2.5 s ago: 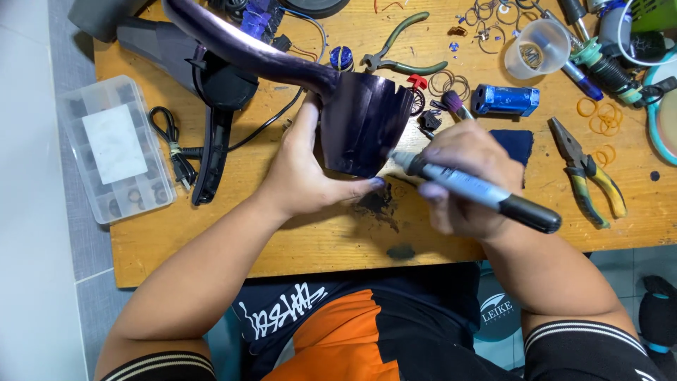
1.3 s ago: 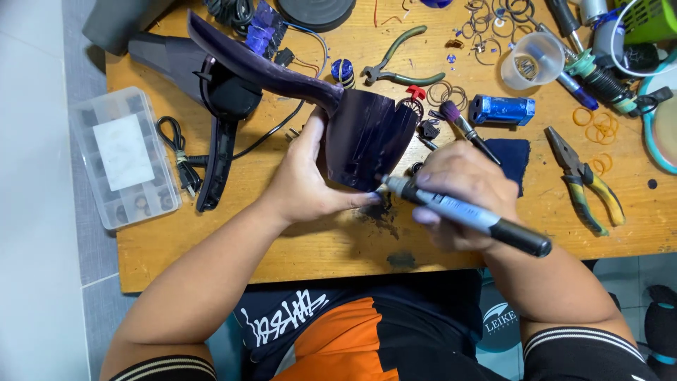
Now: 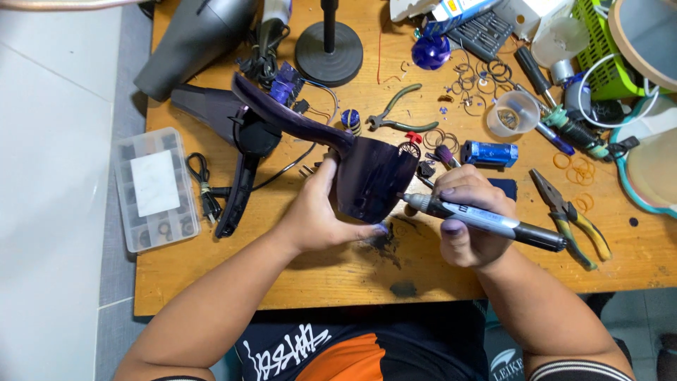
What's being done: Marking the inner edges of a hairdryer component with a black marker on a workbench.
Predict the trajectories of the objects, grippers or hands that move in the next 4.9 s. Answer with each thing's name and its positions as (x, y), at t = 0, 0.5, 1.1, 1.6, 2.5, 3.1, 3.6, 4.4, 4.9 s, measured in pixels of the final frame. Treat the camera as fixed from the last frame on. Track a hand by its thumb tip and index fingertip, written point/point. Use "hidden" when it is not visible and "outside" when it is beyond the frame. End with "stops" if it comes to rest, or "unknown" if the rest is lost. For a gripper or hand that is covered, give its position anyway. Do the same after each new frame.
black marker with pale blue label: (483, 220) (500, 185) (498, 192) (496, 192) (491, 200) (485, 204) (483, 204) (480, 213) (460, 241)
left hand: (374, 229)/(354, 164) (377, 228)/(358, 164) (378, 232)/(360, 167) (380, 232)/(362, 169) (380, 234)/(365, 163) (380, 235)/(363, 159) (381, 233)/(365, 156) (380, 231)/(359, 151) (377, 230)/(357, 152)
right hand: (448, 226)/(444, 196) (479, 192)/(464, 170) (476, 194)/(460, 175) (475, 195)/(461, 175) (463, 201)/(453, 179) (456, 204)/(450, 184) (453, 205)/(447, 183) (442, 213)/(442, 188) (416, 245)/(423, 216)

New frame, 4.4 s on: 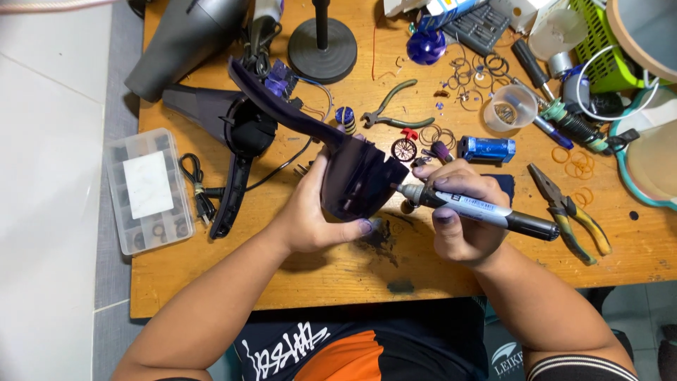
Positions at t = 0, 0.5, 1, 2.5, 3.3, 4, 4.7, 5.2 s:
black marker with pale blue label: (476, 210) (456, 239) (448, 242) (489, 203) (458, 227) (472, 218) (484, 218) (507, 197)
left hand: (376, 229)/(354, 148) (373, 228)/(352, 150) (374, 228)/(352, 154) (369, 230)/(352, 154) (373, 229)/(340, 179) (374, 227)/(345, 169) (375, 233)/(353, 156) (362, 222)/(357, 146)
right hand: (437, 210)/(438, 185) (412, 243)/(419, 214) (405, 242)/(411, 217) (446, 198)/(456, 177) (417, 226)/(424, 199) (427, 208)/(436, 193) (441, 214)/(447, 188) (469, 192)/(470, 173)

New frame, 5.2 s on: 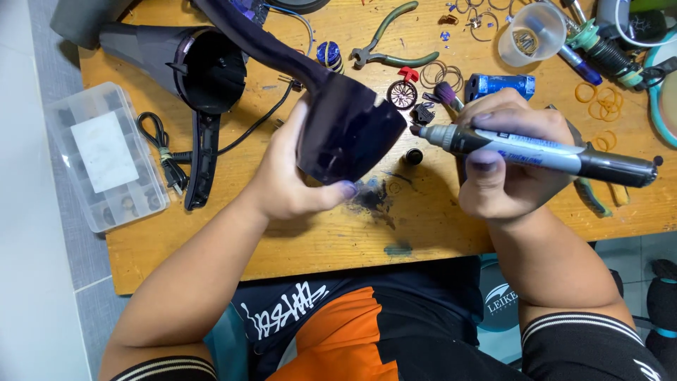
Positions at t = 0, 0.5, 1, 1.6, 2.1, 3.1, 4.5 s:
black marker with pale blue label: (532, 152) (499, 166) (461, 201) (468, 201) (463, 202) (498, 177) (513, 159)
right hand: (484, 148)/(485, 123) (449, 174)/(452, 133) (413, 202)/(427, 164) (412, 197)/(427, 160) (409, 202)/(416, 167) (445, 171)/(458, 139) (460, 152)/(468, 125)

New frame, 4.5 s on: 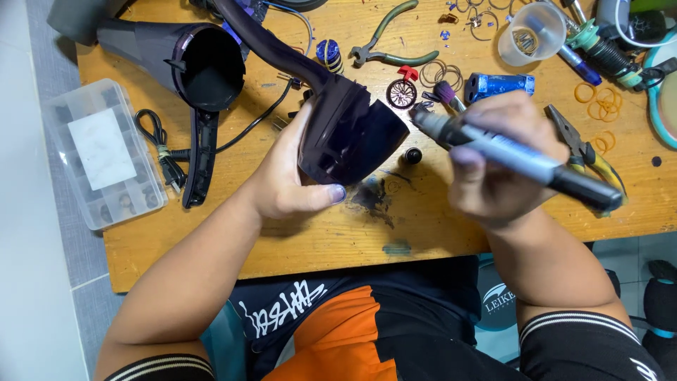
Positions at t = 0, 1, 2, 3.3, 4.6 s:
black marker with pale blue label: (514, 158) (511, 170) (487, 182) (456, 209) (469, 226)
left hand: (342, 189)/(348, 92) (344, 185)/(349, 90) (353, 181)/(347, 92) (357, 187)/(342, 92) (360, 197)/(345, 96)
right hand: (461, 151)/(469, 123) (452, 167)/(459, 137) (429, 175)/(443, 148) (398, 210)/(409, 175) (410, 225)/(422, 193)

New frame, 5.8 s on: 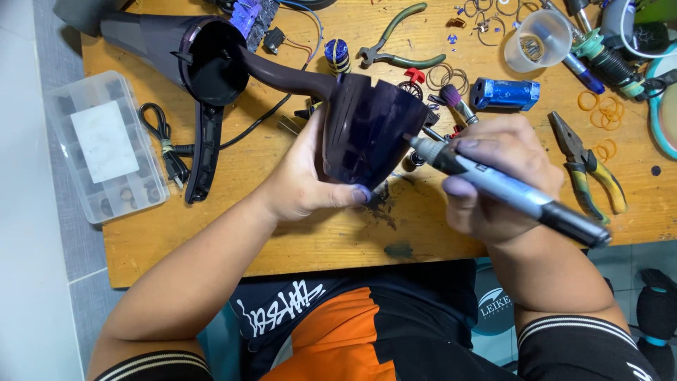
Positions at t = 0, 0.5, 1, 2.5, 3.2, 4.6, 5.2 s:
dark purple hairdryer housing half: (365, 123) (365, 126) (366, 131) (360, 130) (358, 129) (362, 127) (417, 125)
black marker with pale blue label: (507, 188) (507, 185) (503, 190) (536, 167) (525, 181) (489, 130) (507, 120)
left hand: (361, 194)/(358, 102) (367, 195)/(360, 108) (359, 199)/(363, 101) (348, 197)/(363, 104) (346, 197)/(365, 106) (354, 202)/(355, 106) (338, 198)/(304, 125)
right hand: (451, 181)/(461, 149) (446, 177)/(460, 153) (444, 187)/(452, 161) (484, 156)/(498, 122) (472, 169)/(490, 137) (416, 211)/(489, 104) (423, 197)/(517, 96)

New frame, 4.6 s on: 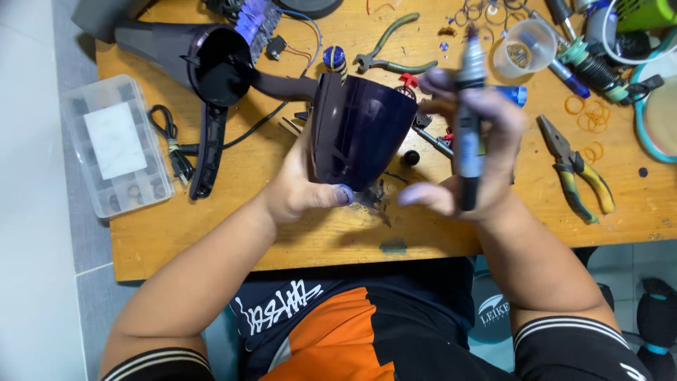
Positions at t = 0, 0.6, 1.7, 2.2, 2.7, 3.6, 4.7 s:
dark purple hairdryer housing half: (355, 125) (404, 121) (363, 172) (372, 177) (352, 177) (356, 145) (349, 155)
black marker with pale blue label: (470, 125) (486, 116) (523, 106) (483, 110) (490, 118) (520, 130) (480, 168)
left hand: (347, 194)/(350, 106) (332, 189)/(300, 119) (307, 155)/(326, 135) (330, 167)/(337, 137) (310, 126)/(312, 138) (311, 110)/(318, 126) (284, 112)/(302, 117)
right hand: (405, 203)/(468, 100) (412, 190)/(491, 92) (482, 109)/(528, 70) (455, 106)/(488, 74) (457, 103)/(470, 79) (490, 132)/(496, 94) (424, 178)/(424, 142)

